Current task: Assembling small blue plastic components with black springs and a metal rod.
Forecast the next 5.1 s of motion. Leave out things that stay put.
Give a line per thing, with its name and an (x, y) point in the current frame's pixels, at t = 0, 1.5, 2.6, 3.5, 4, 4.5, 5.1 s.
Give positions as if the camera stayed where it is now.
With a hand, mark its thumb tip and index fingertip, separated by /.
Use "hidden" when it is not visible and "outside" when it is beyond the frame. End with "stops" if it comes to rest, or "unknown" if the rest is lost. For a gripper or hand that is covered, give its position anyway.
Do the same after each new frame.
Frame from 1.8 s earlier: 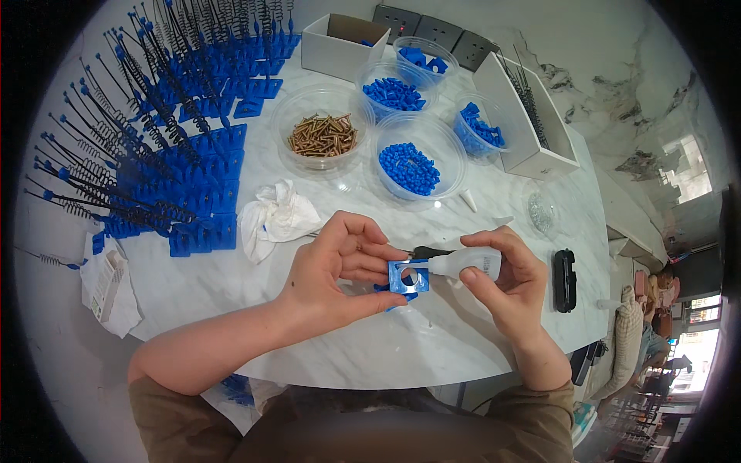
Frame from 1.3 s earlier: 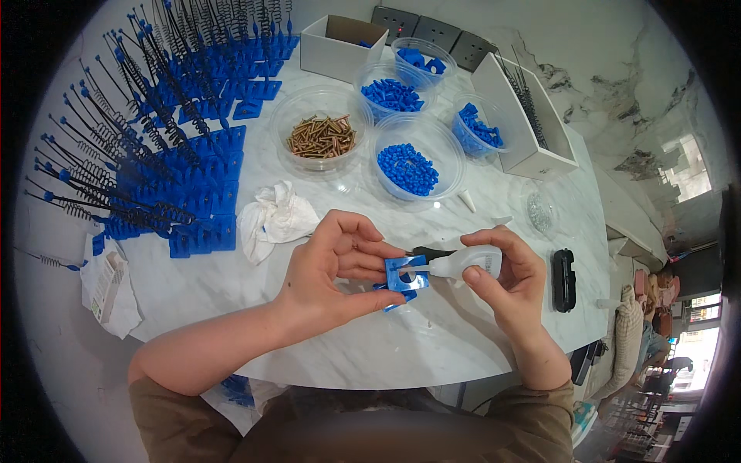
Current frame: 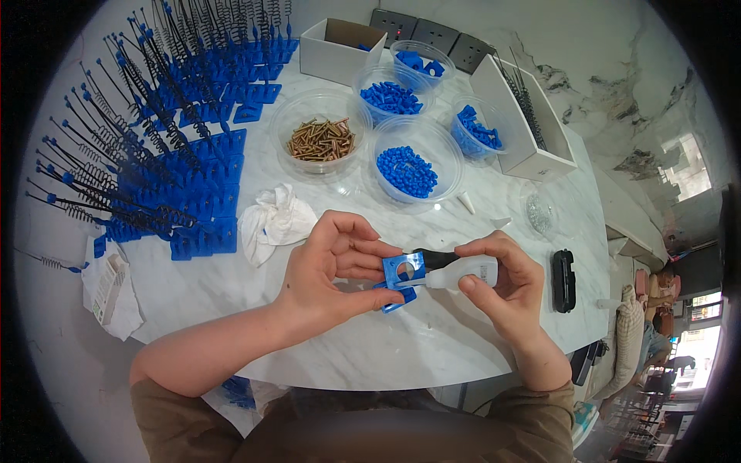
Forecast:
translucent white glue bottle: (465, 273) (490, 248) (483, 251) stops
right hand: (460, 285)/(461, 249) (483, 257)/(485, 226) (476, 260)/(477, 226) stops

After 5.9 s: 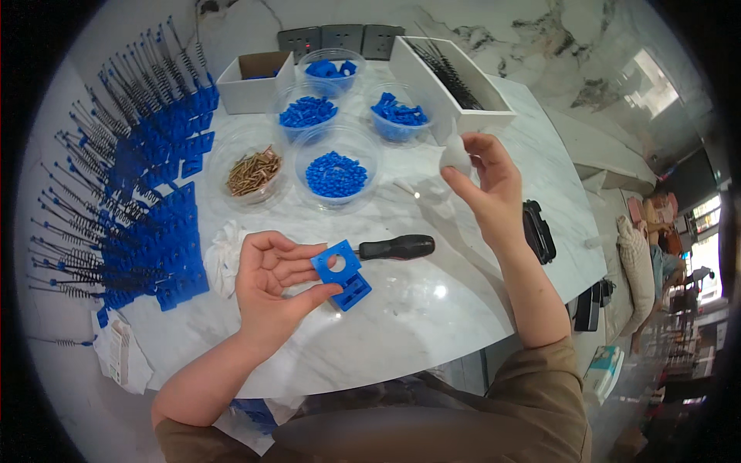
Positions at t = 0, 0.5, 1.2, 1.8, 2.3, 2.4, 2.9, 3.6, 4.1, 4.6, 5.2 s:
translucent white glue bottle: (455, 160) (429, 166) stops
blue plastic plate with round hole: (336, 263) (338, 266) (345, 271) (366, 312) (379, 275) (385, 254) (401, 233) (400, 236) (398, 231) (394, 240) (367, 287)
blue slotted plastic housing: (351, 291) (351, 291) (351, 291) (351, 291) (351, 291) (351, 291) (352, 285) (345, 272) (350, 274) (355, 278) (354, 291)
left hand: (334, 288)/(289, 246) (336, 292)/(292, 248) (345, 302)/(298, 253) (344, 330)/(316, 275) (341, 312)/(309, 250) (349, 316)/(324, 259) (348, 308)/(334, 262) (333, 282)/(342, 242) (325, 269)/(348, 254) (331, 271)/(351, 257) (337, 285)/(360, 269)
right hand: (449, 170)/(458, 142) (428, 173)/(446, 135) (461, 166)/(481, 132) (376, 273)/(344, 304) (399, 255)/(353, 271) (409, 237)/(357, 250) (425, 221)/(366, 223) (426, 231)/(370, 224) (426, 224)/(366, 220) (414, 246)/(373, 222) (388, 304)/(363, 271)

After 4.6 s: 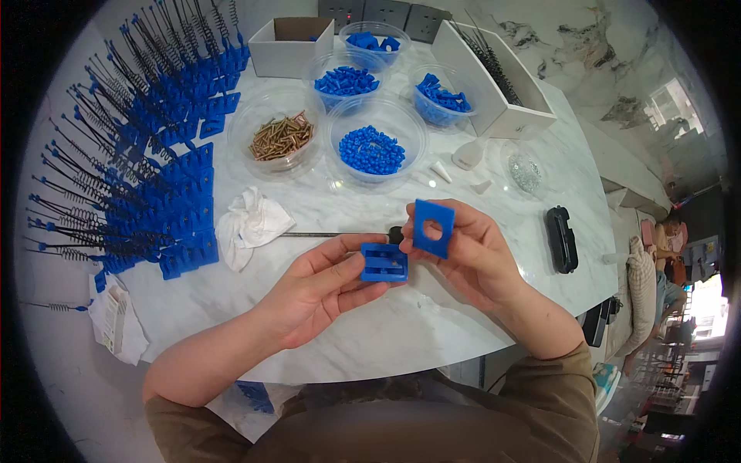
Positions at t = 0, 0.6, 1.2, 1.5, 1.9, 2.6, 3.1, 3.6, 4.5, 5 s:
blue plastic plate with round hole: (433, 228) (396, 275) (391, 275) stops
blue slotted plastic housing: (383, 263) (376, 275) (385, 274) (392, 273) (393, 273) (396, 274) (397, 275) stops
left hand: (358, 253)/(379, 240) (363, 268)/(387, 254) (361, 268)/(382, 255) (363, 270)/(378, 256) (362, 271)/(377, 257) (359, 275)/(378, 258) (360, 275)/(376, 257) (361, 279)/(376, 257) stops
right hand: (455, 237)/(411, 205) (415, 294)/(397, 258) (410, 293)/(395, 253) (407, 296)/(392, 258) (407, 300)/(391, 260) (408, 296)/(391, 257) (408, 294)/(391, 258) stops

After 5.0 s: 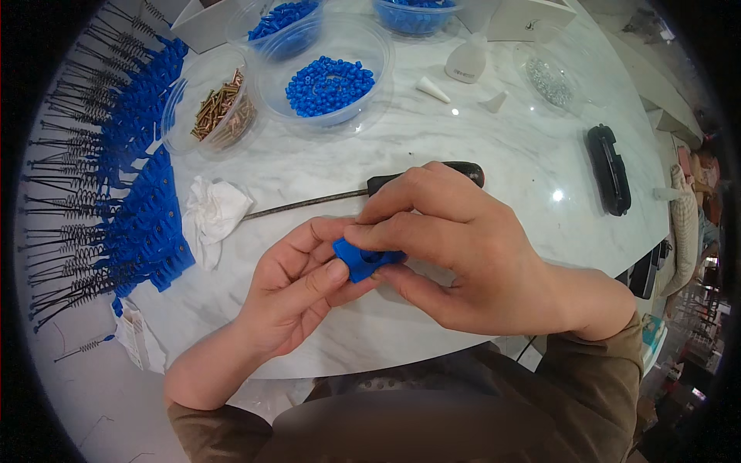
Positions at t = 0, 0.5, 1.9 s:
blue plastic plate with round hole: (369, 253) (370, 253) (361, 240)
blue slotted plastic housing: (368, 260) (369, 260) (359, 247)
left hand: (338, 262)/(357, 225) (343, 261)/(358, 223) (325, 247)/(353, 211)
right hand: (404, 269)/(363, 239) (404, 267)/(363, 239) (419, 191)/(389, 161)

